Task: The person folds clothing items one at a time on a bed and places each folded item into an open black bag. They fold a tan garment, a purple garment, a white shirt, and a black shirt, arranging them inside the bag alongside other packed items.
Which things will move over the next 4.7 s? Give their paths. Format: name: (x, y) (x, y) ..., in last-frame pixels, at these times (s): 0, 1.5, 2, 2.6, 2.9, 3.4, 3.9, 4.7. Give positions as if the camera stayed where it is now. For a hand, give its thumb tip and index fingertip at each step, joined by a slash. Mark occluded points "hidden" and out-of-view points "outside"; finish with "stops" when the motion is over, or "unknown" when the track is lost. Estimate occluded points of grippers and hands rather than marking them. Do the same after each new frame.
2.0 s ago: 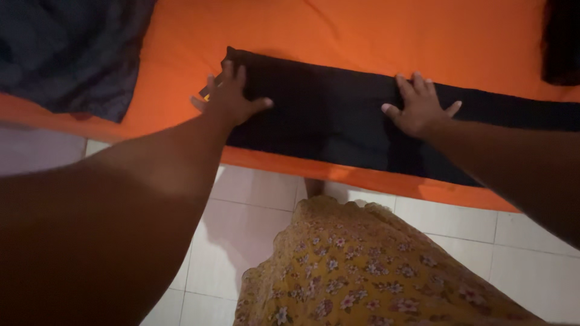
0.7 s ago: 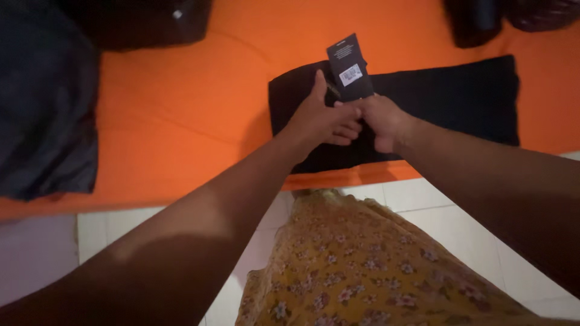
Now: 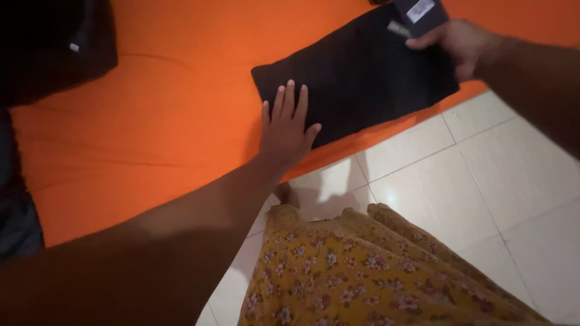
black garment with hang tags: (355, 77) (392, 83) (358, 84) (342, 88) (336, 90) (365, 97) (364, 90) (385, 91)
left hand: (318, 125)/(303, 87) (358, 99)/(340, 65) (294, 106)/(273, 92) (282, 101)/(275, 73) (309, 106)/(289, 67) (336, 132)/(328, 78) (335, 137)/(324, 73) (368, 97)/(355, 82)
right hand: (406, 47)/(410, 38) (401, 64)/(404, 40) (370, 59)/(368, 38) (287, 90)/(300, 84) (299, 82)/(301, 92) (349, 104)/(347, 101) (327, 83)/(331, 59) (360, 72)/(353, 79)

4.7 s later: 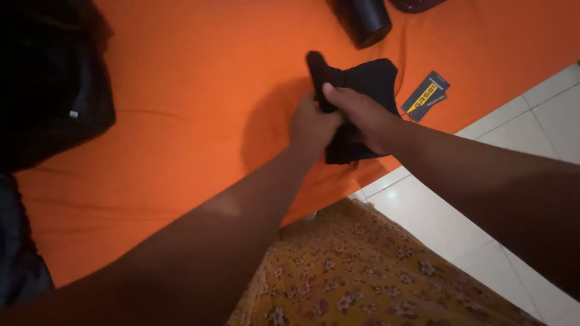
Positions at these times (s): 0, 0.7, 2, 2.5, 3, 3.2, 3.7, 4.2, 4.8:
black garment with hang tags: (358, 107) (389, 95) outside hidden hidden hidden hidden hidden hidden
black zippered bag: (50, 81) (50, 81) (50, 81) (50, 81) (50, 81) (50, 81) outside outside outside
left hand: (343, 115)/(328, 101) (397, 119)/(383, 65) outside unknown
right hand: (330, 92)/(325, 99) (395, 75)/(391, 86) outside/(487, 12) outside/(342, 18) unknown

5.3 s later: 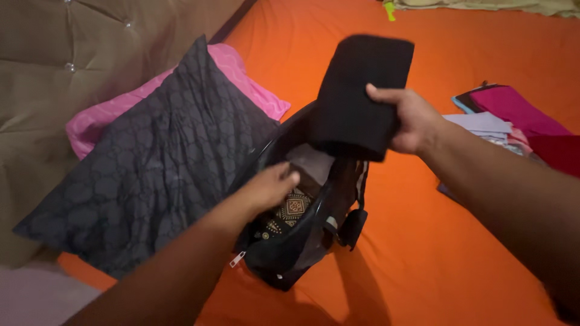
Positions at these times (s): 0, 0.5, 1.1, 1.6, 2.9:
black garment with hang tags: (361, 98) (339, 156) (318, 163) (302, 164) (313, 160)
black zippered bag: (304, 204) (306, 187) (311, 184) (311, 184) (320, 192)
left hand: (297, 176)/(288, 166) (262, 99)/(275, 115) (311, 154)/(290, 132) (299, 168)/(276, 149) (393, 158)/(392, 151)
right hand: (369, 88)/(357, 95) (338, 150)/(335, 137) (318, 153)/(319, 148) (313, 197)/(291, 166) (439, 188)/(435, 190)

